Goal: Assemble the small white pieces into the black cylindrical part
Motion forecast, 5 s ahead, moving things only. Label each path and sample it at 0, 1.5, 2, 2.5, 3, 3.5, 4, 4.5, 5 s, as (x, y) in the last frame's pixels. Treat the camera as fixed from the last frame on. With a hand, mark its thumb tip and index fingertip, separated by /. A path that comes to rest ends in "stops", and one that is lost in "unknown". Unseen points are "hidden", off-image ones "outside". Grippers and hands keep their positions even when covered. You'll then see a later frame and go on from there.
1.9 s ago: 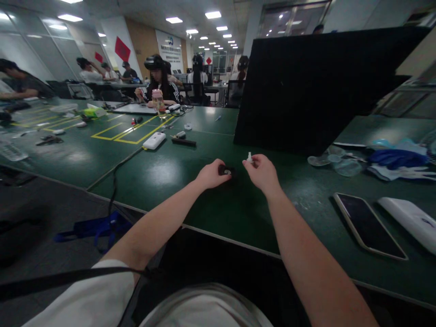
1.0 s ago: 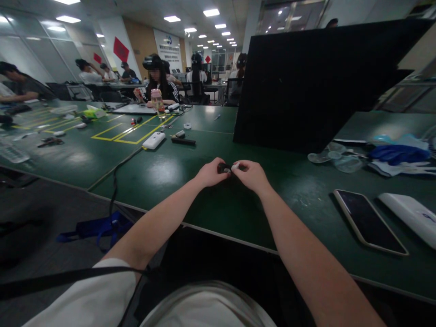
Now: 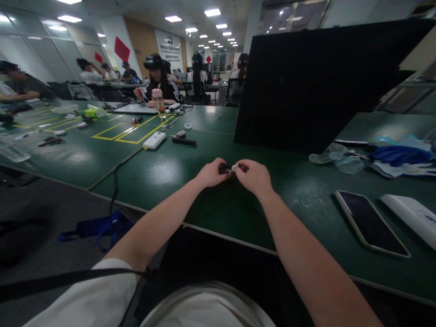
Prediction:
left hand: (230, 176)/(226, 166) (229, 177)/(226, 166) (230, 176)/(226, 166) (230, 176)/(226, 166) (230, 176)/(226, 166) (230, 177)/(226, 166) (230, 176)/(227, 166) (230, 177)/(227, 166) (221, 175)/(217, 165)
right hand: (234, 167)/(235, 167) (234, 168)/(238, 171) (235, 166)/(237, 168) (235, 168)/(234, 166) (236, 169)/(235, 165) (242, 161)/(240, 161) (233, 170)/(235, 171) (233, 168)/(235, 170) (238, 159)/(242, 174)

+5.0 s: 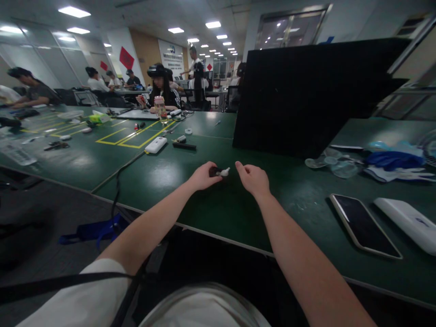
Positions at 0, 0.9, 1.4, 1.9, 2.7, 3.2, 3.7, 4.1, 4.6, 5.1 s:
black cylindrical part: (215, 172) (160, 154) (210, 165) (247, 175) (210, 165) (213, 169) (206, 160) (212, 171) (214, 176) (214, 177)
small white pointed piece: (225, 173) (158, 174) hidden hidden hidden hidden hidden (219, 177) stops
left hand: (220, 178)/(216, 168) (162, 153)/(155, 149) (214, 168)/(208, 160) (249, 179)/(245, 169) (211, 168)/(208, 160) (215, 170)/(212, 163) (208, 162)/(204, 157) (214, 177)/(215, 166) (219, 183)/(220, 172) (220, 185)/(221, 173)
right hand: (235, 163)/(239, 177) (225, 172)/(230, 179) (238, 162)/(236, 176) (277, 154)/(255, 162) (223, 187)/(224, 183) (214, 184)/(220, 184) (214, 180)/(217, 180) (220, 176)/(219, 176) (219, 176)/(221, 178) (220, 176)/(227, 174)

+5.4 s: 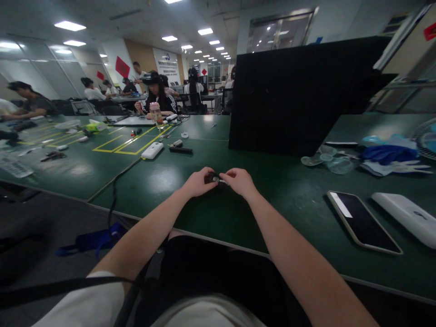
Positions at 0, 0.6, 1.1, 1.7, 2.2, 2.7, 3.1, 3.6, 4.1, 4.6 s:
small white pointed piece: (220, 180) (223, 171) (219, 175) stops

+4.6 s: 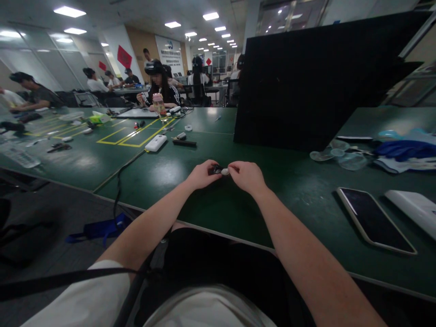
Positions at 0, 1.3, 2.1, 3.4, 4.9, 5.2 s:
black cylindrical part: (215, 170) (215, 170) (216, 171) (215, 172) (167, 165) (161, 156)
small white pointed piece: (225, 172) (225, 172) (224, 174) (222, 173) (165, 168) (170, 169)
left hand: (220, 176)/(218, 165) (220, 176)/(218, 165) (221, 178)/(220, 167) (221, 179)/(220, 168) (167, 173)/(172, 162) (165, 159)/(160, 150)
right hand: (228, 167)/(228, 170) (226, 167)/(233, 175) (225, 173)/(227, 172) (225, 173)/(225, 174) stops

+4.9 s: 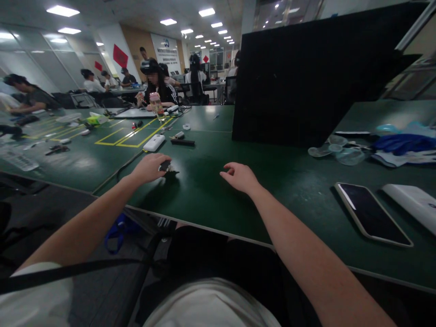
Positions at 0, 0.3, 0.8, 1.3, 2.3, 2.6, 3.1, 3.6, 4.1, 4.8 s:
black cylindrical part: (165, 164) (159, 156) (201, 159) (185, 159) (215, 157) (216, 165) (218, 170) stops
small white pointed piece: (162, 168) (167, 169) (167, 169) (167, 169) (223, 174) (226, 166) (224, 169) (226, 170) (228, 172) (225, 173)
left hand: (165, 172)/(170, 161) (163, 159)/(158, 150) (205, 161)/(200, 155) (187, 155)/(184, 154) (214, 153)/(214, 153) (219, 169)/(216, 159) (224, 175)/(224, 163) (225, 176)/(224, 165) stops
right hand: (221, 173)/(223, 167) (220, 174)/(222, 169) (223, 171)/(225, 168) (214, 175)/(221, 165) (222, 175)/(224, 176) (228, 165)/(226, 172) (224, 170)/(227, 177) (225, 170)/(228, 171) (228, 172)/(227, 171) (225, 174)/(231, 173)

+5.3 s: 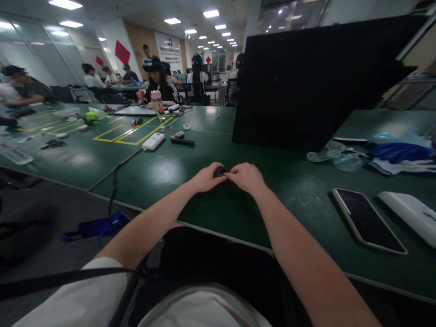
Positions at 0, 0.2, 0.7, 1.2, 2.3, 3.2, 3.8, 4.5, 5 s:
black cylindrical part: (219, 172) (220, 171) (219, 169) (219, 170) (216, 167) (216, 162) (215, 164) (218, 173) (218, 172)
left hand: (225, 178)/(224, 167) (225, 177)/(224, 167) (225, 176)/(223, 166) (225, 177)/(224, 167) (224, 173)/(221, 164) (223, 168)/(220, 160) (223, 169)/(219, 161) (225, 180)/(223, 169) (226, 179)/(223, 168)
right hand: (225, 174)/(230, 179) (226, 174)/(228, 178) (225, 173)/(226, 176) (226, 171)/(231, 172) (224, 164)/(221, 163) (226, 163)/(224, 162) (226, 159)/(230, 152) (219, 166)/(223, 160) (223, 168)/(222, 168)

